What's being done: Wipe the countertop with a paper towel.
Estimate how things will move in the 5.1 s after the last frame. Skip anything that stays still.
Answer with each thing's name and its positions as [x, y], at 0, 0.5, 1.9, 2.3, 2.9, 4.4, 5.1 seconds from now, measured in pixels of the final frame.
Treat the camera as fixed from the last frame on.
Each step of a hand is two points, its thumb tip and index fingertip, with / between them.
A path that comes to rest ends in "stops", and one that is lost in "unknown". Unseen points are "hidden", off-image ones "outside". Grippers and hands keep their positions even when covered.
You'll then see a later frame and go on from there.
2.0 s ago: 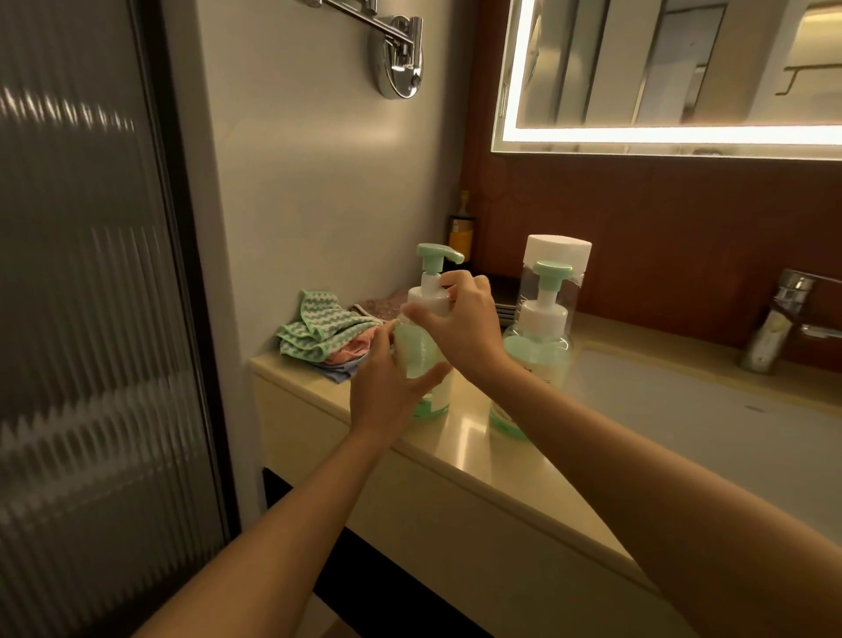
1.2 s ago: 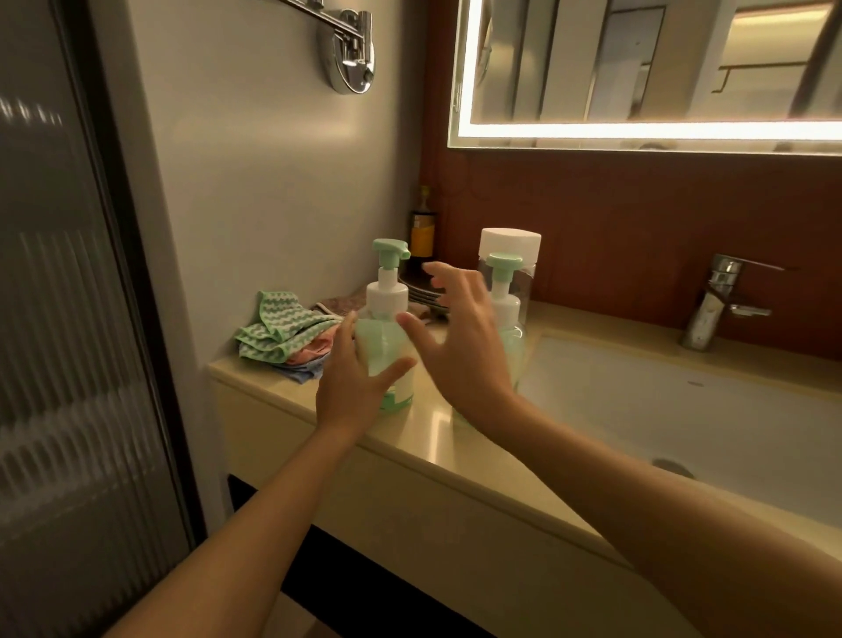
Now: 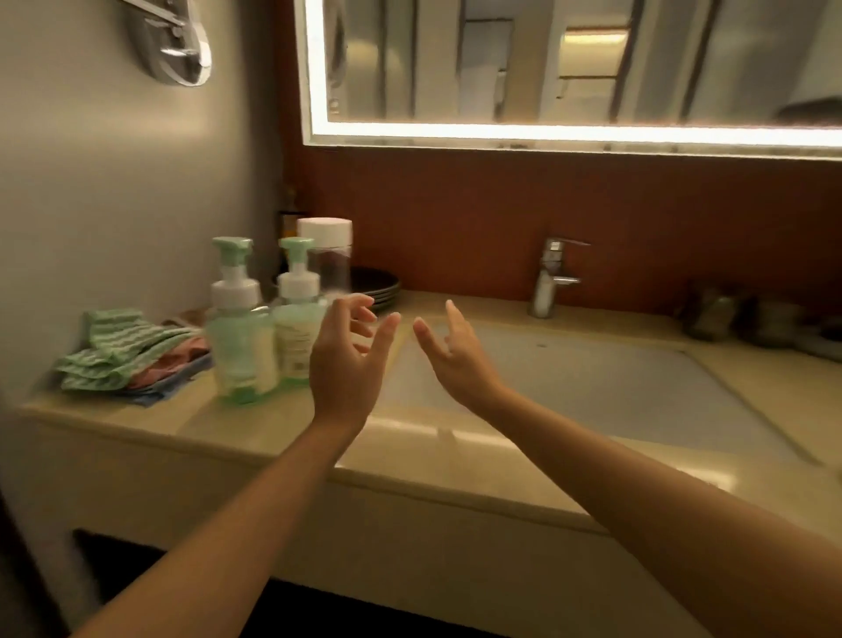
white paper towel: hidden outside outside outside outside [834, 412] outside
left hand: [396, 312]/[372, 302] outside/[804, 397] outside [828, 469]/[830, 466] outside/[831, 492] [813, 417]/[810, 400] outside
right hand: [412, 319]/[446, 296] outside outside outside outside [831, 422]/outside outside

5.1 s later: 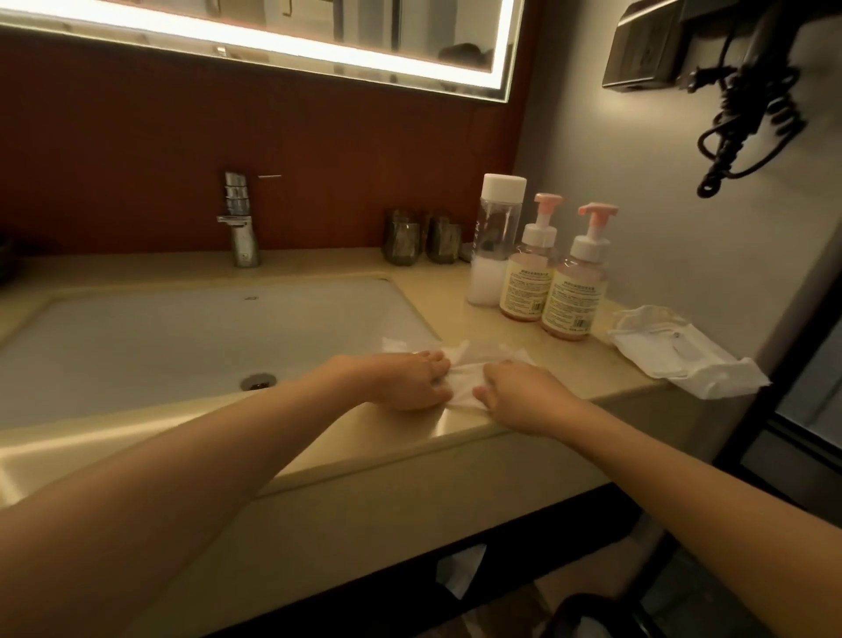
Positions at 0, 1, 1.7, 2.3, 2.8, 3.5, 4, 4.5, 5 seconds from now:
white paper towel: [463, 375] outside outside outside outside [340, 399] [566, 408] [607, 452] [661, 576]
left hand: [454, 386]/[452, 357] outside outside outside outside [308, 430]/[322, 423] [532, 416]/[542, 411] [596, 462]/[596, 460] [633, 555]/[636, 559]
right hand: [472, 383]/[485, 383] outside outside outside outside [387, 409]/[368, 379] [589, 444]/[582, 386] [651, 458]/[648, 459] [687, 551]/[682, 546]

